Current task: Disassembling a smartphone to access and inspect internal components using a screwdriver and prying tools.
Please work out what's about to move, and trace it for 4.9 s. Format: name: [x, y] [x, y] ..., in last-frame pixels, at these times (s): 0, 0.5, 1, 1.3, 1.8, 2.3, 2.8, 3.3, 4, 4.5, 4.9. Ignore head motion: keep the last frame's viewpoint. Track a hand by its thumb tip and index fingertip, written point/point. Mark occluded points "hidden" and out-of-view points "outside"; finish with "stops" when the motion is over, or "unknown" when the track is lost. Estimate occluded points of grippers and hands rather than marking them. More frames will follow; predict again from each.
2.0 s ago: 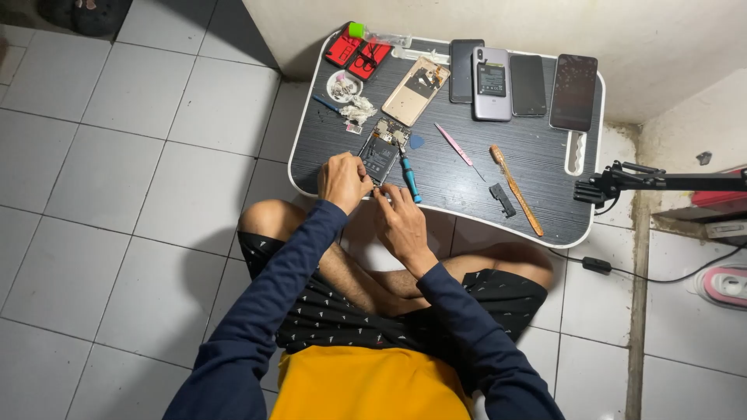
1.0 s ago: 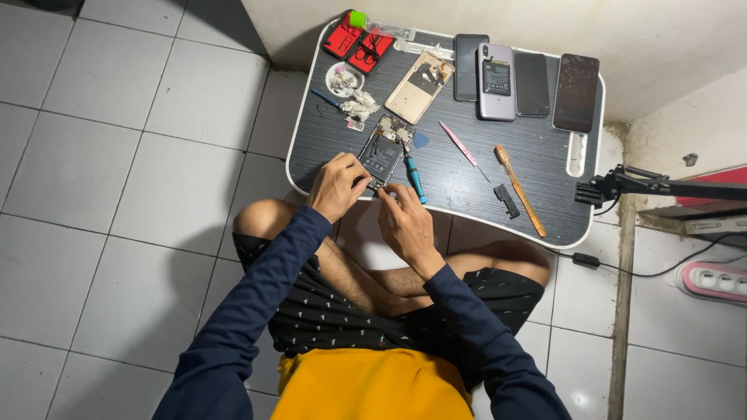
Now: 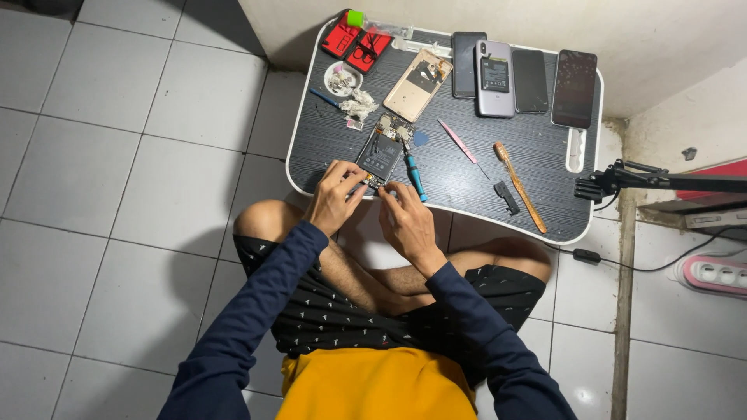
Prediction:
right hand: [387, 203]/[379, 192] [384, 200]/[376, 191] [384, 201]/[377, 191] [384, 201]/[378, 191] [385, 201]/[379, 191] [385, 201]/[380, 192] [384, 201]/[379, 191] [384, 199]/[378, 191] [385, 175]/[361, 169] [379, 183]/[372, 172] [377, 175]/[369, 167]

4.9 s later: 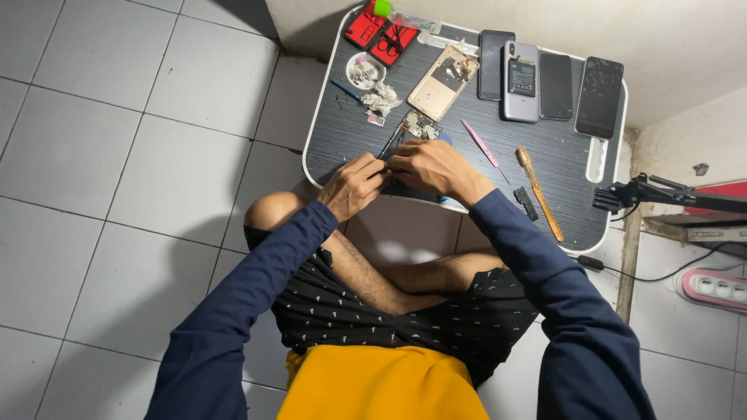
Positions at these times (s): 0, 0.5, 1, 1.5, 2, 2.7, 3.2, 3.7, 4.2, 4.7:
left hand: [384, 182]/[382, 181] [381, 179]/[379, 181] [385, 179]/[387, 178] [381, 179]/[382, 181] [389, 179]/[389, 178] [387, 178]/[388, 177] [388, 178]/[390, 176] [388, 180]/[389, 178] [404, 229]/[405, 224] [433, 265]/[432, 264]
right hand: [399, 176]/[390, 166] [407, 174]/[391, 171] [408, 192]/[400, 176] [414, 178]/[386, 166] [407, 194]/[405, 178] [406, 191]/[400, 181] [406, 191]/[398, 180] [413, 196]/[401, 179] [416, 272]/[415, 281] [422, 255]/[418, 257]

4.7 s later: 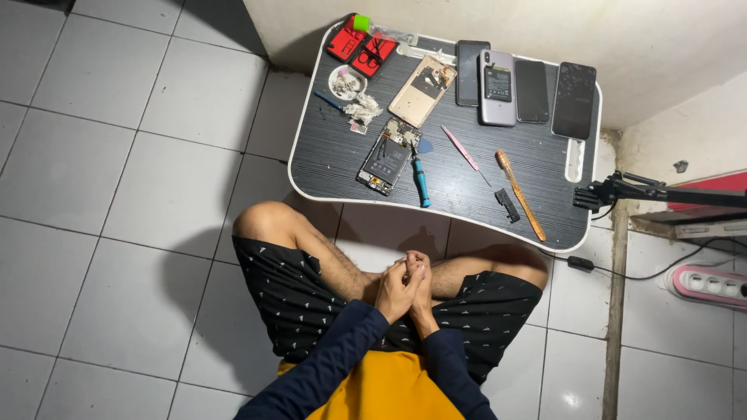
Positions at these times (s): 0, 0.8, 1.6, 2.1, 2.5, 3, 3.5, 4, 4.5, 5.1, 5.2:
left hand: [420, 268]/[420, 268] [440, 290]/[432, 280] [385, 192]/[379, 180] [386, 192]/[381, 186] [385, 193]/[386, 193] [386, 195]/[386, 192] [385, 194]/[386, 190] [384, 193]/[385, 190] [385, 193]/[385, 190] [384, 195]/[386, 193] [384, 201]/[388, 195]
right hand: [410, 259]/[407, 261] [413, 255]/[401, 245] [410, 204]/[408, 189] [408, 198]/[401, 189] [407, 199]/[399, 190] [406, 194]/[401, 190] [406, 196]/[399, 189] stops

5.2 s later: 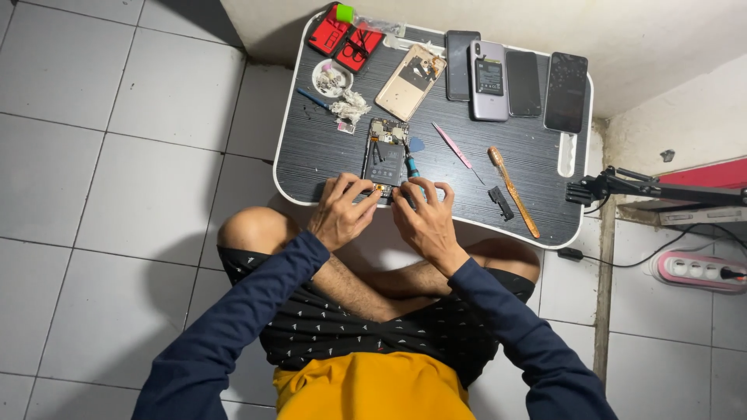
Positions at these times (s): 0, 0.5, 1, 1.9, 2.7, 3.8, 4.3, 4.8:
opened smartphone with exposed battery: [384, 157] [384, 159] [384, 158] [383, 161] [388, 162] [385, 196] [391, 190] [381, 152]
teal screwdriver: [412, 166] [412, 166] [412, 166] [422, 171] [445, 176] [448, 193] stops
left hand: [376, 204]/[380, 197] [372, 207]/[380, 194] [372, 205]/[379, 195] [377, 197]/[386, 134] [378, 202]/[398, 117] [375, 202]/[356, 175] [356, 164]/[402, 169] [360, 129]/[400, 136]
right hand: [396, 202]/[393, 193] [400, 212]/[393, 197] [400, 214]/[392, 196] [417, 207]/[416, 187] [430, 202]/[434, 183] [393, 224]/[383, 225] [398, 225]/[388, 222] [501, 205]/[502, 197]

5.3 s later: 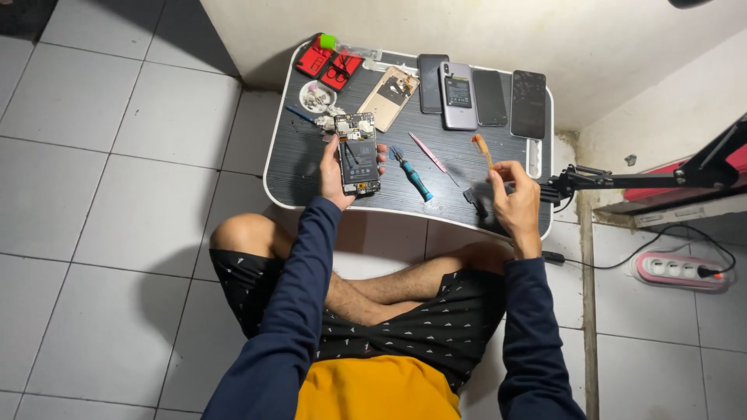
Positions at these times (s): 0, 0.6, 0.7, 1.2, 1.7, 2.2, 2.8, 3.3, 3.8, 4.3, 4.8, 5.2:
orange toothbrush: [494, 169] [400, 182] [401, 182] [392, 185] [403, 181] [389, 184] [417, 179] [398, 186] [394, 189] [496, 174] [497, 176] [501, 183]
right hand: [490, 171]/[492, 170] [411, 184]/[409, 184] [408, 183]/[406, 185] [397, 187]/[394, 189] [412, 183]/[411, 185] [396, 186]/[394, 190] [419, 182]/[420, 184] [406, 187]/[403, 189] [396, 190]/[393, 192] [496, 177]/[496, 174] [498, 179]/[503, 177] [466, 176]/[470, 172]

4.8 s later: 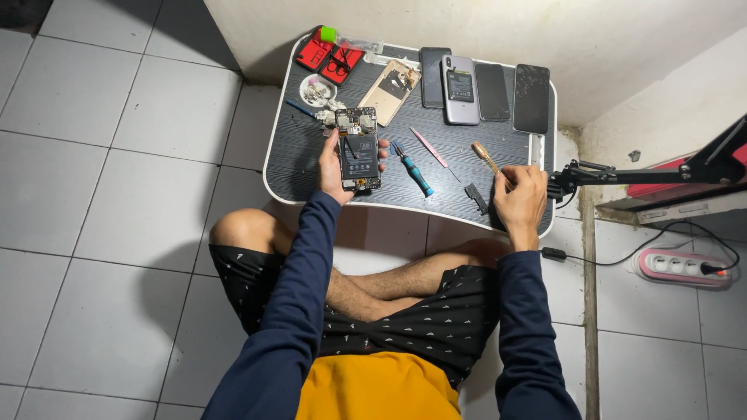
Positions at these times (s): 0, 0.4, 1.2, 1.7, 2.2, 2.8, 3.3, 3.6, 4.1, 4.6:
teal screwdriver: [413, 170] [413, 170] [413, 176] [406, 195] [393, 200] [397, 201] [398, 200] [404, 200] [402, 201] [383, 199]
left hand: [338, 129]/[376, 134] [339, 128]/[377, 132] [337, 130]/[373, 131] [333, 130]/[365, 126] stops
right hand: [499, 175]/[504, 173] [467, 172]/[470, 167] [426, 185]/[428, 185] [428, 203]/[429, 198] [413, 210]/[414, 205] [415, 211]/[416, 206] [415, 209]/[417, 206] [420, 209]/[420, 206] [418, 210]/[419, 207] [403, 208]/[405, 205]

